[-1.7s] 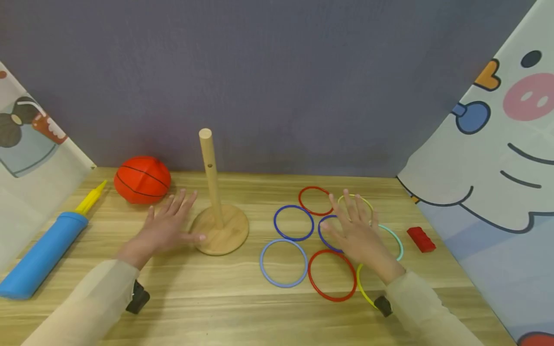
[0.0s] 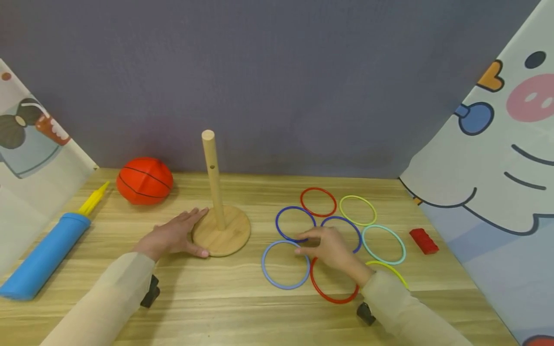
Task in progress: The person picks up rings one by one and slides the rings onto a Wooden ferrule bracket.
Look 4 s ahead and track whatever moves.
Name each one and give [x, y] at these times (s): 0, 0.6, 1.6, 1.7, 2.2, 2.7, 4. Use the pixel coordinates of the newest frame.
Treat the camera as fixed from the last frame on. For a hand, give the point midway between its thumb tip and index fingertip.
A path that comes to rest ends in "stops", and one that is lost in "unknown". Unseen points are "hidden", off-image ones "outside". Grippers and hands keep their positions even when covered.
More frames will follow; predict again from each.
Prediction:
light blue plastic ring: [286, 264] [286, 265] [287, 266] [289, 264] [292, 260] [293, 248] [273, 196]
right hand: [297, 247] [299, 251] [301, 250] [302, 247] [301, 240] [303, 227] [288, 169]

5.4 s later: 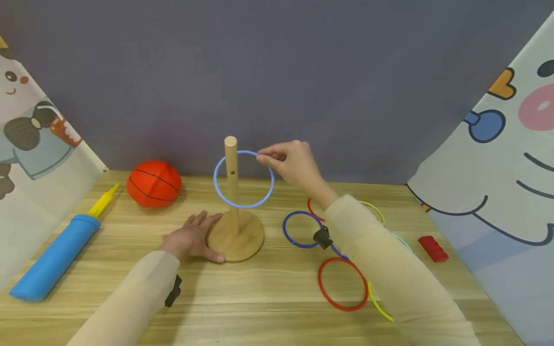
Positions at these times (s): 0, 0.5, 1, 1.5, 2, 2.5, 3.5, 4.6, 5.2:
light blue plastic ring: [244, 179] [243, 211] [241, 230] [240, 235] stops
right hand: [258, 157] [256, 191] [251, 212] [249, 217] [245, 217] [261, 207] [315, 224] [355, 265] [357, 271]

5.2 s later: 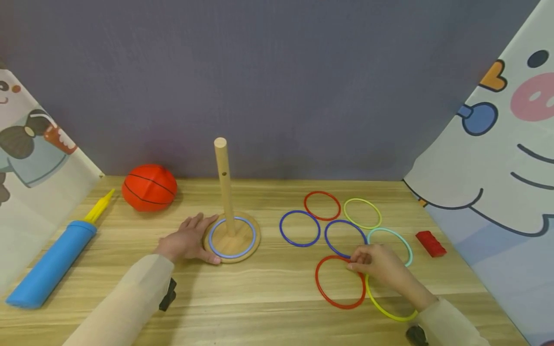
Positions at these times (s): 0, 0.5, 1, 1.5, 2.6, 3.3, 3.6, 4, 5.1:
large red plastic ring: [340, 282] [339, 285] [336, 278] [330, 272] [299, 233] [265, 182] [248, 162] [233, 160] [236, 226]
right hand: [353, 269] [350, 268] [343, 258] [338, 251] [315, 212] [286, 158] [269, 138] [255, 140] [251, 208]

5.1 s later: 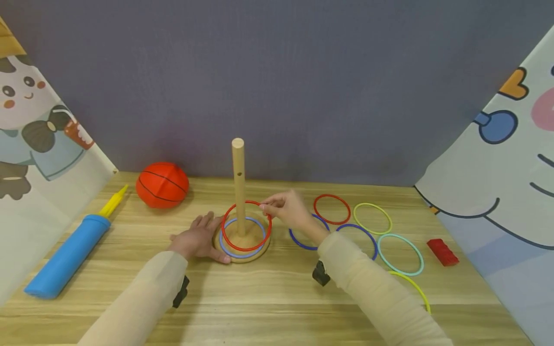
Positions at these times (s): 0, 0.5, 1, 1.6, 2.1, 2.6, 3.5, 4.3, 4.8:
large red plastic ring: [247, 226] [246, 233] [244, 232] [243, 236] stops
right hand: [262, 209] [259, 216] [257, 217] [255, 221] [257, 222] [275, 219] [348, 233] [413, 266] [412, 283]

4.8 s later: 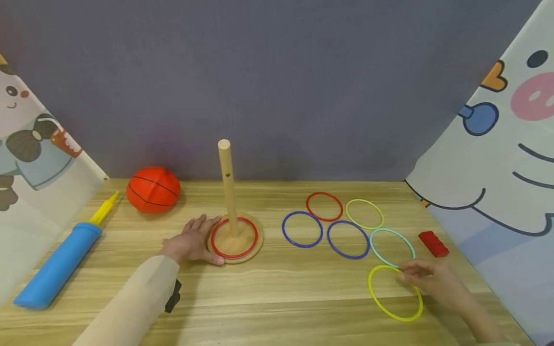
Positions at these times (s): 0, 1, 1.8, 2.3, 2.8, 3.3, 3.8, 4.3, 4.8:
large yellow plastic ring: [396, 293] [386, 296] [363, 275] [326, 258] [286, 227] [250, 190] [232, 161] [239, 173] [240, 206]
right hand: [404, 275] [398, 278] [371, 253] [331, 233] [293, 201] [259, 160] [249, 135] [254, 151] [253, 186]

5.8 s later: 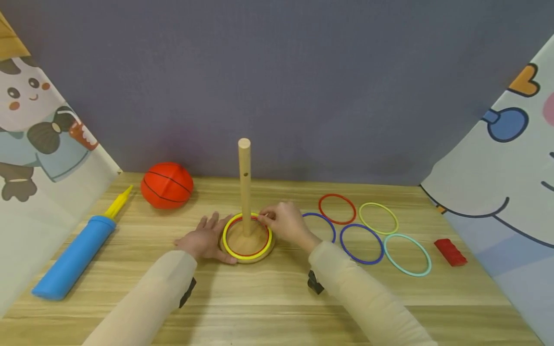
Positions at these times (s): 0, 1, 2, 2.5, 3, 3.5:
right hand: [259, 219] [262, 219] [259, 223] [259, 221] [261, 221] [278, 223]

